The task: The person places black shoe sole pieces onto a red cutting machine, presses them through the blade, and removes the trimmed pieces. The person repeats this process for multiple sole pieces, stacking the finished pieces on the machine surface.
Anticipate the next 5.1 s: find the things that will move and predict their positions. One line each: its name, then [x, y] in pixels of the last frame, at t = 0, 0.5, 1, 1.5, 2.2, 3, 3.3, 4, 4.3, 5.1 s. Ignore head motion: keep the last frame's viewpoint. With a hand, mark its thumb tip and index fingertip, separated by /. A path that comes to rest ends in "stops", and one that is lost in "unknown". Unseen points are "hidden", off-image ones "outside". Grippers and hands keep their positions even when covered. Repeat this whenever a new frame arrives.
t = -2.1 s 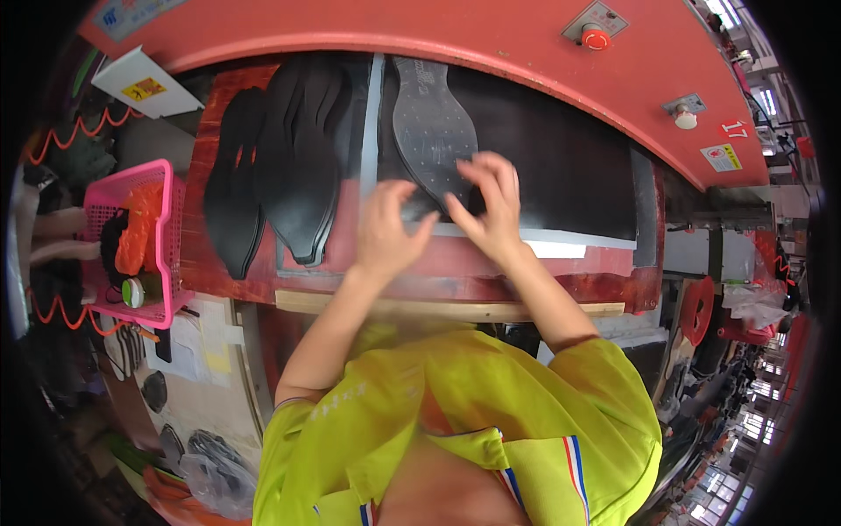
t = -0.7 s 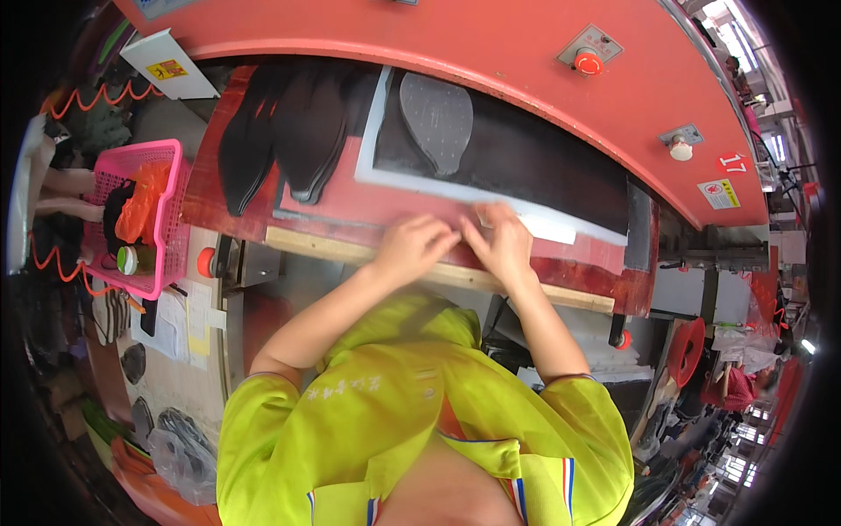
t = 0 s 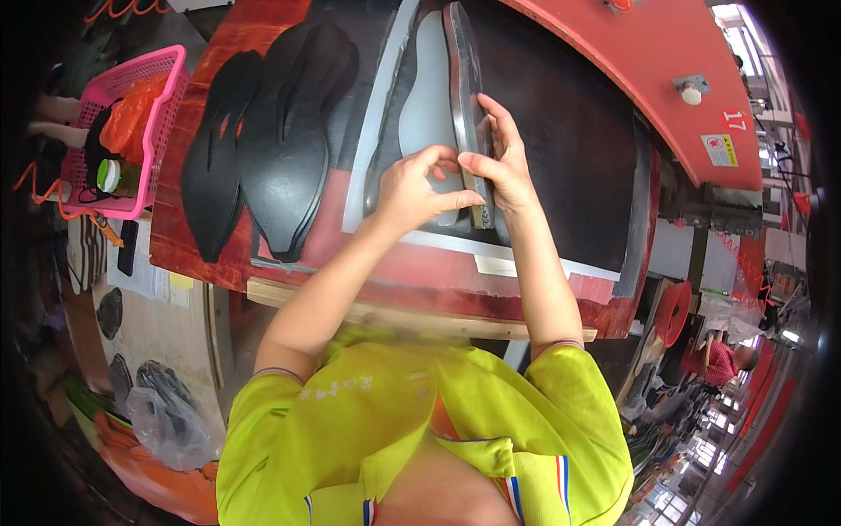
sole-shaped metal cutting die: [467, 112] [495, 118] [515, 119] [530, 71] [526, 72] [521, 73] [541, 125] [560, 142] [581, 152] [607, 80]
red sliding table with wooden handle: [407, 263] [407, 263] [407, 263] [461, 174] [495, 83] [456, 263] [456, 263] [456, 263] [456, 263] [495, 147]
black cut sole piece: [455, 116] [452, 133] [429, 125] stops
black cut sole piece: hidden hidden hidden hidden hidden hidden [534, 129] [531, 161] [540, 159] [540, 159]
left hand: [466, 190]/[453, 161] [429, 186]/[417, 193] [431, 186]/[409, 202] [469, 147]/[465, 143] [507, 95]/[499, 93] [513, 103]/[512, 98] [513, 169]/[506, 162] [494, 185]/[480, 189] [499, 193]/[482, 203] [545, 185]/[536, 179]
right hand: [462, 160]/[476, 100] [502, 152]/[500, 98] [500, 175]/[520, 120] [612, 90]/[606, 92] [562, 125]/[564, 132] [492, 124]/[527, 76] [534, 166]/[542, 116] [567, 169]/[562, 121] [567, 184]/[582, 140] [686, 95]/[674, 94]

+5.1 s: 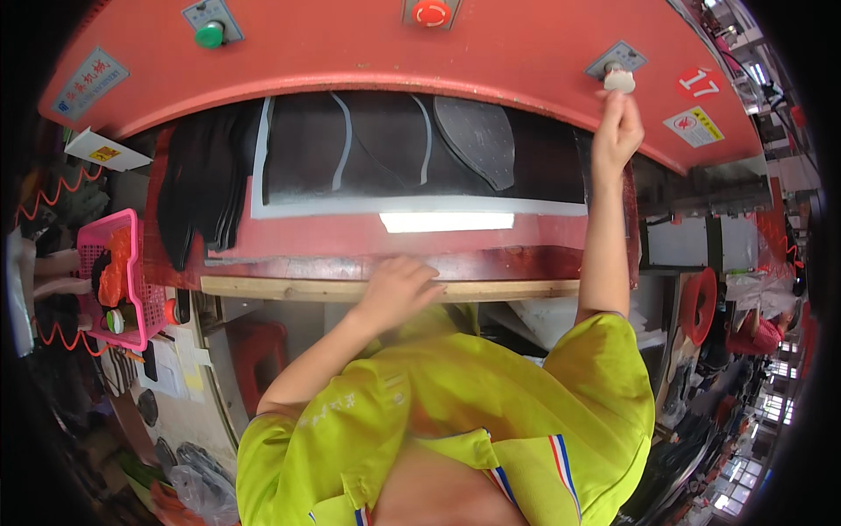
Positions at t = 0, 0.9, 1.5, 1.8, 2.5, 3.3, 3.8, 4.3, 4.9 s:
sole-shaped metal cutting die: [476, 134] [476, 134] [457, 228] [477, 278] [525, 262] [586, 163] [586, 163] [586, 163] [541, 248]
red sliding table with wooden handle: [401, 241] [410, 200] [398, 369] [398, 369] [398, 369] [425, 263] [438, 163] [456, 204] [439, 400]
black cut sole piece: hidden hidden hidden [469, 279] [463, 325] [547, 166] stops
left hand: [439, 285]/[429, 280] [430, 236]/[420, 238] [472, 304]/[461, 313] [498, 336]/[477, 322] [467, 333]/[455, 337] [472, 298]/[468, 287] [465, 189]/[456, 189] [466, 232]/[454, 236] [533, 351]/[517, 351]
right hand: [611, 89]/[597, 93] [496, 236]/[505, 242] [453, 277]/[466, 216] [485, 306]/[487, 242] [527, 273]/[534, 219] [637, 136]/[620, 134] [523, 186]/[525, 188] [520, 238]/[526, 238] [521, 278]/[548, 226]

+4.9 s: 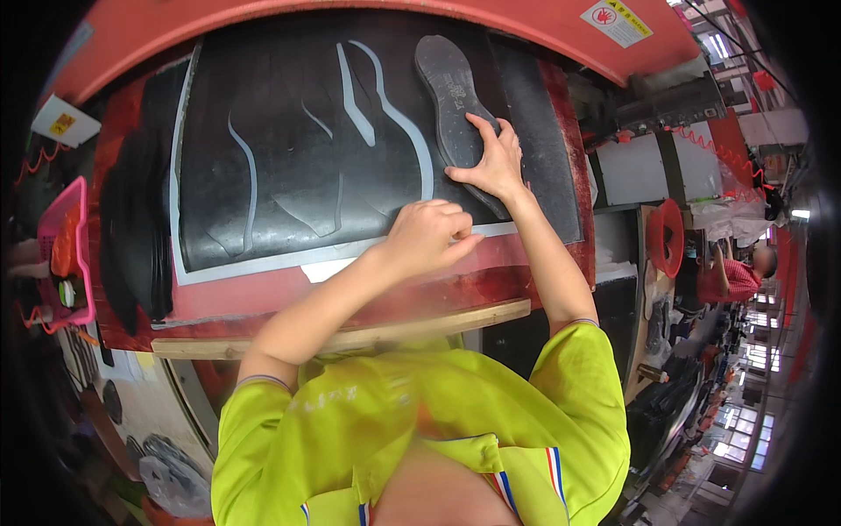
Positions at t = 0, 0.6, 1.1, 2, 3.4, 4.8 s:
sole-shaped metal cutting die: [457, 116] [513, 146] [521, 157] [558, 194] stops
black cut sole piece: [297, 155] [297, 155] [297, 155] [297, 155] [297, 155] [239, 202]
black cut sole piece: [381, 147] [381, 147] [381, 147] [381, 147] [386, 253] hidden
black cut sole piece: hidden [491, 150] [437, 162] [340, 164] [394, 221] hidden
left hand: [473, 237]/[454, 238] [532, 238]/[510, 221] [425, 234]/[421, 234] [323, 248]/[307, 217] [407, 292]/[437, 276] [152, 214]/[167, 188]
right hand: [453, 174]/[472, 116] [525, 164]/[505, 133] [537, 161]/[513, 132] [479, 234]/[490, 200] [446, 291]/[439, 257] [317, 268]/[312, 230]

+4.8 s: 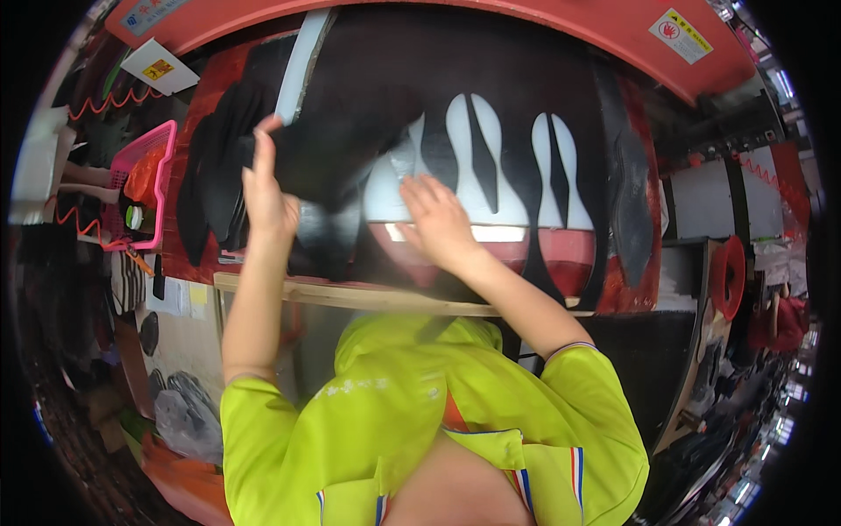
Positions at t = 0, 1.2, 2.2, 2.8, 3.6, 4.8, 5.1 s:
large black rubber sheet: [447, 112] [417, 127] [408, 94] [399, 81] [395, 71] [496, 107] [469, 117]
black cut sole piece: [322, 217] [312, 184] [130, 109] [191, 182] [198, 182] hidden hidden
left hand: [260, 133]/[278, 118] [341, 265]/[355, 259] [89, 105]/[94, 92] [196, 238]/[197, 232] [221, 244]/[198, 223] [252, 229]/[253, 205] [250, 191]/[257, 178]
right hand: [400, 225]/[403, 188] [370, 240]/[370, 245] [345, 192]/[349, 189] [350, 195]/[354, 192] [345, 194]/[347, 187] [590, 260]/[603, 260] [584, 238]/[607, 231]

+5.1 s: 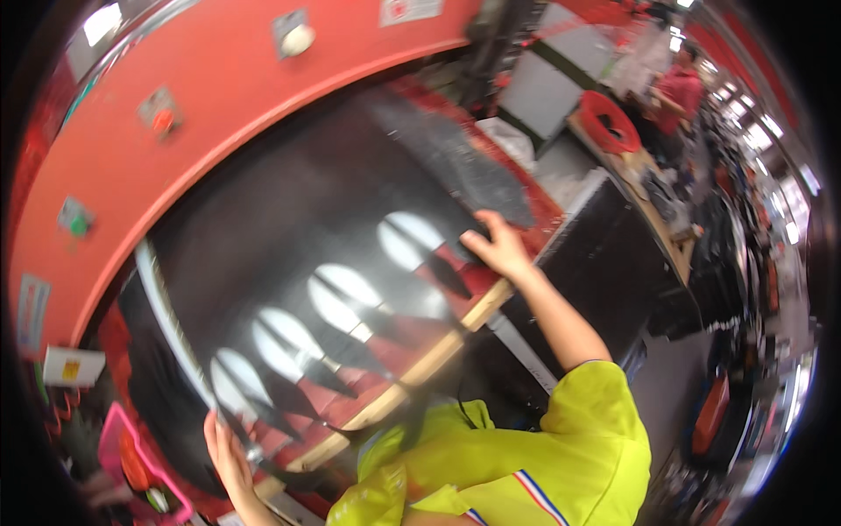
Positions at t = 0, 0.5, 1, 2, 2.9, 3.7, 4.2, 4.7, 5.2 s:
sole-shaped metal cutting die: [476, 168] [476, 168] [476, 168] [456, 151] [347, 192] [243, 255] [252, 257] [224, 237] [224, 237]
red sliding table with wooden handle: [361, 366] [361, 366] [361, 366] [361, 366] [361, 366] [361, 366] [361, 366] [361, 366] [277, 279]
large black rubber sheet: [302, 243] [301, 248] [309, 264] [303, 271] [271, 270] [250, 198] stops
left hand: [213, 426]/[209, 410] [204, 352]/[186, 346] [222, 395]/[202, 385] [220, 401]/[200, 392] [226, 372]/[198, 369] [260, 375]/[196, 359] [280, 372]/[202, 355] [254, 346]/[190, 325] [120, 242]/[85, 255]
right hand: [467, 238]/[479, 212] [436, 180]/[443, 159] [448, 207]/[452, 185] [472, 199]/[479, 149] [328, 215]/[312, 204] [215, 344]/[194, 288] [218, 346]/[194, 294] [209, 318]/[195, 275] [296, 280]/[285, 256]

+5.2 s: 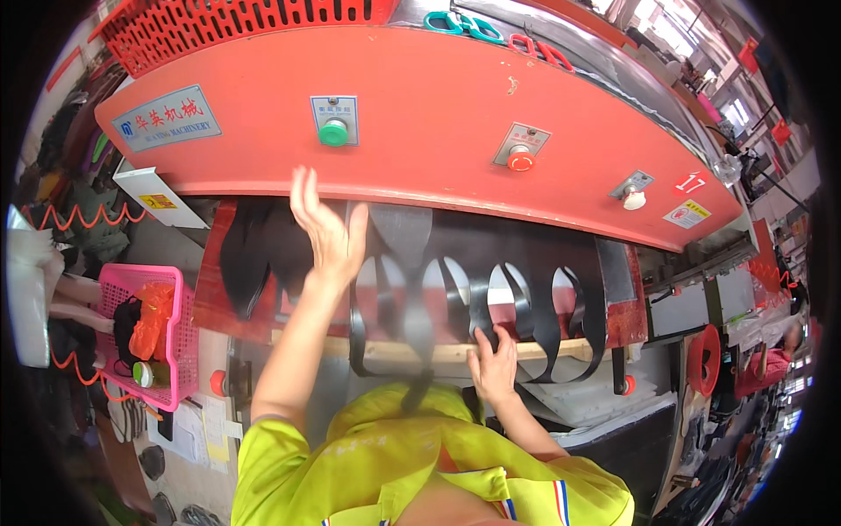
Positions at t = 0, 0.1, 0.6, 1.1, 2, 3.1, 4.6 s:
sole-shaped metal cutting die: [401, 229] [401, 229] [401, 229] [401, 229] [419, 298] [467, 305] [470, 223]
red sliding table with wooden handle: [420, 309] [424, 293] [443, 260] [433, 286] [394, 470] [394, 470] [450, 282]
left hand: [365, 204]/[308, 171] [375, 155]/[320, 119] [429, 274]/[420, 252] [421, 330]/[415, 304] [360, 381]/[361, 363] [373, 402]/[364, 410] [449, 312]/[443, 307]
right hand: [470, 355]/[478, 331] [470, 335]/[478, 311] [468, 285]/[478, 262] [476, 337]/[481, 312] [393, 392]/[411, 320] [452, 379]/[463, 321] [617, 214]/[604, 221]

